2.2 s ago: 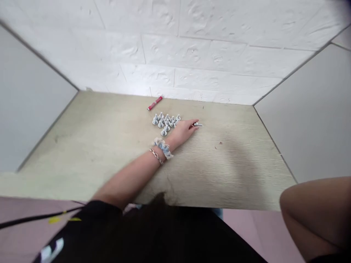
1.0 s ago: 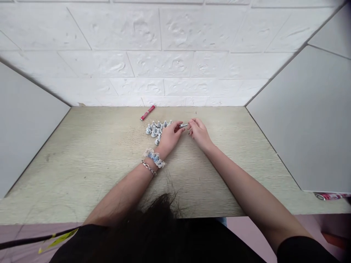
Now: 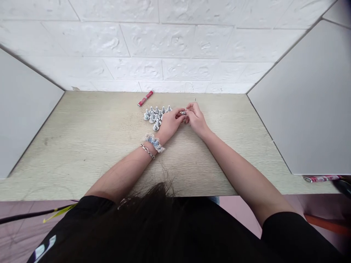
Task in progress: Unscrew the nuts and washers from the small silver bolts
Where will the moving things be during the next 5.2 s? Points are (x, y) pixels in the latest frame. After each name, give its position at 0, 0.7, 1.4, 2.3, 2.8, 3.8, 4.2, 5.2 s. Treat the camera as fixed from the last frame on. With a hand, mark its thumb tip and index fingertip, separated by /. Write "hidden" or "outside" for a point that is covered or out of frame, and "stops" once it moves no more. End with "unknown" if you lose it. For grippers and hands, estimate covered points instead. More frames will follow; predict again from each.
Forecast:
small silver bolt with nut and washers: (183, 113) (185, 112) (184, 112) (182, 112) (178, 121) stops
left hand: (185, 116)/(187, 111) (184, 116)/(188, 110) (185, 116)/(186, 109) (184, 116)/(185, 111) (180, 125)/(179, 123) (180, 124)/(181, 119) stops
right hand: (185, 109)/(187, 110) (183, 109)/(186, 114) (186, 108)/(186, 111) (183, 107)/(185, 116) (178, 116)/(181, 126) (179, 120)/(181, 122) (181, 114)/(181, 124) (180, 122)/(181, 118)

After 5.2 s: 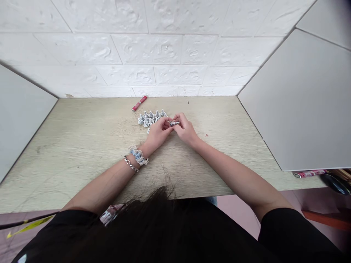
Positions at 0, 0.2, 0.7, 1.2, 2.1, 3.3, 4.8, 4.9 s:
right hand: (174, 125)/(174, 122) (172, 120)/(175, 127) (173, 121)/(175, 126) (174, 124)/(177, 127) (175, 118)/(176, 127) (175, 120)/(176, 126) (175, 117)/(175, 129) (174, 118)/(174, 128)

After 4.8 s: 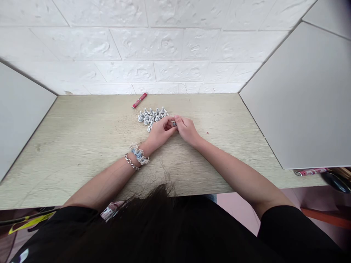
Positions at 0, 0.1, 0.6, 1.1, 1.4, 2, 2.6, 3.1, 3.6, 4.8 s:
right hand: (175, 114)/(175, 127) (175, 115)/(174, 126) (174, 115)/(174, 127) (175, 115)/(175, 127) (175, 115)/(175, 127) (175, 116)/(178, 122) (176, 115)/(176, 123) (177, 122)/(176, 120) (175, 119)/(177, 125) (174, 118)/(175, 126)

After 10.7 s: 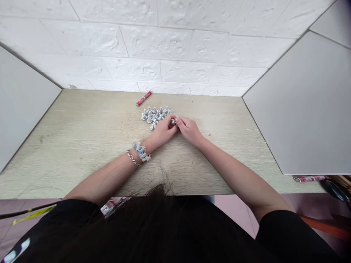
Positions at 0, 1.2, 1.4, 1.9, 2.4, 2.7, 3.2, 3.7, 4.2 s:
right hand: (175, 118)/(177, 128) (175, 120)/(180, 128) (175, 120)/(178, 128) (175, 118)/(178, 128) (182, 114)/(181, 130) (177, 118)/(179, 123) (176, 122)/(174, 118) (176, 119)/(179, 126) (180, 114)/(183, 131)

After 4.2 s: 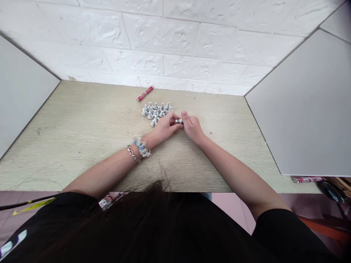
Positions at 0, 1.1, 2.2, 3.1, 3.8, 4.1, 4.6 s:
right hand: (182, 111)/(184, 128) (175, 116)/(175, 116) (177, 115)/(178, 121) (181, 112)/(183, 122) (176, 116)/(177, 120) (176, 114)/(180, 123) (179, 112)/(181, 124)

